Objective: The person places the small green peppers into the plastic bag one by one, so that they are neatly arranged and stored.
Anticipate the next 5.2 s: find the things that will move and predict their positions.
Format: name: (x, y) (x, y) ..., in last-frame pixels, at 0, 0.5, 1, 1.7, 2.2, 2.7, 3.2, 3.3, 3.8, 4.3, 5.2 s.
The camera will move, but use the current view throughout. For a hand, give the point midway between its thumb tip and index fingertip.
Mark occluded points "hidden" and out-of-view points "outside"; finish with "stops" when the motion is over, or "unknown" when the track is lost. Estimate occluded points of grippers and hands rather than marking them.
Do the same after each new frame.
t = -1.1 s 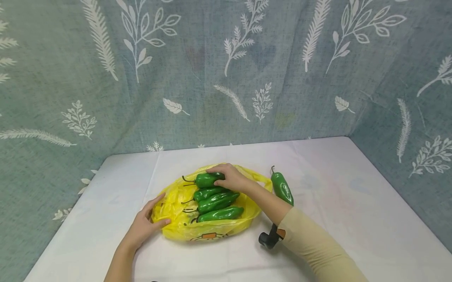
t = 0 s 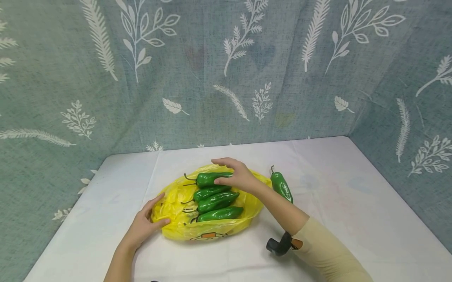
small green pepper: (281, 187) (281, 187) (281, 187) (281, 187) (281, 187) (281, 187) (283, 186) (282, 184) (281, 183) (286, 178) (283, 166)
right hand: (205, 171) (215, 176) (232, 175) (252, 174) (265, 176) (269, 179) (268, 181) (269, 181) (270, 182) (276, 177) (274, 166)

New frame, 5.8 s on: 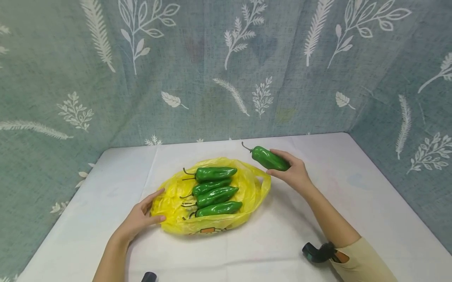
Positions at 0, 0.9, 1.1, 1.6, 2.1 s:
small green pepper: (270, 159) (236, 165) (229, 169) (219, 182) (214, 187)
right hand: (260, 161) (228, 167) (222, 172) (211, 183) (207, 187)

